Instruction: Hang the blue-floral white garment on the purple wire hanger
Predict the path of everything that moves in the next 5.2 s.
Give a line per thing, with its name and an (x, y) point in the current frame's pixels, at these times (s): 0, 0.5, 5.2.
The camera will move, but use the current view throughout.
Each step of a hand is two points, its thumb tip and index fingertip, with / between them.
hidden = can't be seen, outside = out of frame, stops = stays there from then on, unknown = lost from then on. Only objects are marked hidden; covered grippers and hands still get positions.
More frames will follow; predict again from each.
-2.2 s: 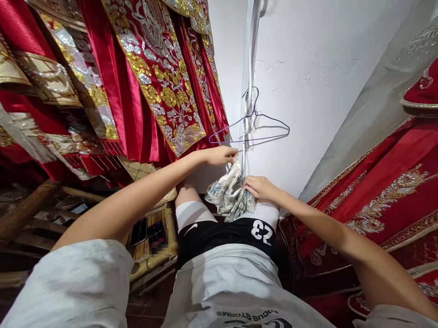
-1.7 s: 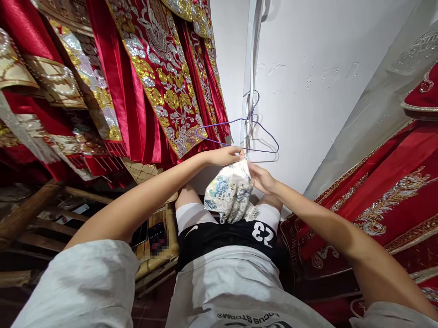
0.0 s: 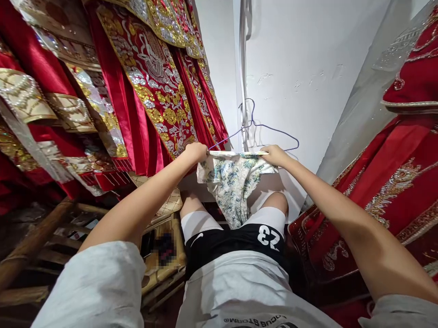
blue-floral white garment: (234, 182) (235, 184) (240, 164)
left hand: (208, 158)/(205, 157) (219, 136)/(225, 134) unknown
right hand: (262, 158)/(260, 160) (264, 158)/(260, 144) (273, 173)/(270, 185)

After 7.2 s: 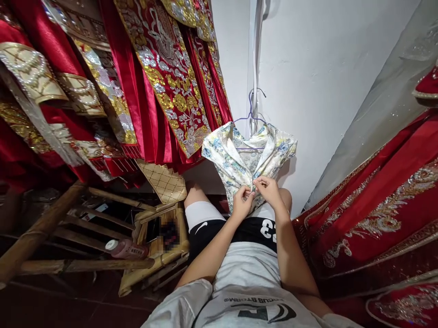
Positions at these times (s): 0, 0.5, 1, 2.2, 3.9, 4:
left hand: (254, 195)/(252, 196) (267, 209)/(267, 211) (255, 213)/(262, 210) (255, 130)/(255, 133) (197, 141)/(198, 148) (203, 149)/(202, 153)
right hand: (254, 184)/(254, 187) (265, 164)/(264, 168) (264, 121)/(264, 127) (257, 129)/(261, 121) (239, 174)/(236, 164) (240, 178)/(237, 167)

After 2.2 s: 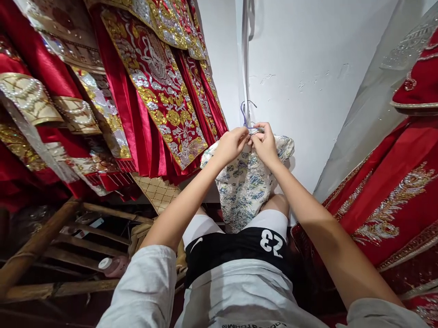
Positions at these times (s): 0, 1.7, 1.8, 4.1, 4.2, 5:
blue-floral white garment: (244, 180) (247, 173) (248, 174) (234, 187) (237, 188) (238, 185)
purple wire hanger: (248, 133) (248, 133) (248, 133) (248, 133) (248, 133) (248, 142)
left hand: (248, 138)/(249, 141) (193, 150)/(195, 157) (199, 158)/(198, 162) (213, 174)/(208, 177) (212, 173)/(208, 175) (219, 154)/(219, 154)
right hand: (251, 137)/(254, 129) (235, 182)/(231, 172) (236, 186)/(233, 174) (254, 154)/(254, 153) (254, 159)/(255, 159) (255, 160)/(257, 159)

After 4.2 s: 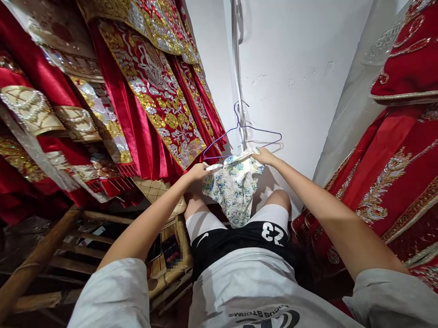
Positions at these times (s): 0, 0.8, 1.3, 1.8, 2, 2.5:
blue-floral white garment: (236, 186) (237, 183) (242, 175) (251, 172) (248, 172) (246, 175)
left hand: (212, 173)/(207, 175) (217, 153)/(217, 154) (214, 143)/(216, 146) (213, 136)/(212, 136) (214, 133)/(214, 137) (216, 132)/(214, 136)
right hand: (251, 156)/(252, 156) (251, 157)/(254, 156) (269, 147)/(279, 128) (279, 144)/(285, 144) (281, 149)/(275, 148) (274, 151)/(270, 147)

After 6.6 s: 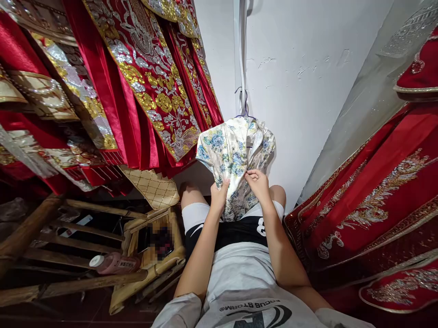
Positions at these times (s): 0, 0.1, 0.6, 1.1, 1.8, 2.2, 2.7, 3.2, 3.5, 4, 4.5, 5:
blue-floral white garment: (235, 162) (236, 162) (235, 162) (235, 167) (241, 166) (243, 167) (245, 166) (242, 165) (242, 163) (245, 165) (241, 167) (248, 167)
left hand: (229, 178)/(229, 178) (230, 179)/(230, 178) (229, 180)/(228, 182) (222, 180)/(217, 188) (243, 180)/(242, 177) (244, 180)/(246, 183) (242, 177)/(244, 187) (242, 179)/(237, 191) (240, 180)/(235, 192) (241, 151)/(241, 154) (233, 113)/(230, 120) unknown
right hand: (245, 174)/(246, 174) (246, 173)/(247, 173) (245, 175)/(245, 177) (251, 181)/(252, 187) (248, 180)/(248, 186) (248, 180)/(249, 185) (246, 178)/(250, 185) (246, 140)/(248, 147) (243, 126)/(242, 130) (246, 127)/(246, 132) (244, 139)/(247, 144) (249, 161)/(252, 167)

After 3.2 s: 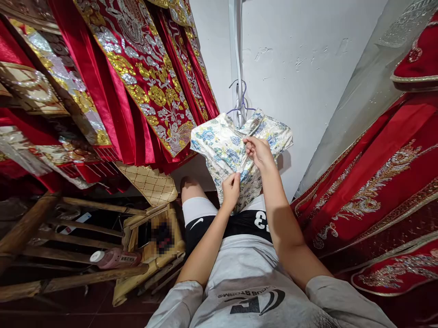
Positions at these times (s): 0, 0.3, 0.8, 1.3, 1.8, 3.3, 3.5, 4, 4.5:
blue-floral white garment: (240, 159) (239, 158) (243, 160) (238, 162) (246, 162) (243, 181) (244, 173) (229, 180) (229, 165)
left hand: (239, 174)/(234, 186) (238, 174)/(233, 186) (238, 146)/(238, 149) (230, 107)/(227, 114) unknown
right hand: (243, 134)/(245, 142) (240, 120)/(239, 124) (243, 121)/(243, 126) (242, 134)/(245, 139) (247, 156)/(250, 162) (264, 160)/(268, 154) (270, 132)/(276, 130) (247, 138)/(249, 142) (266, 125)/(267, 128)

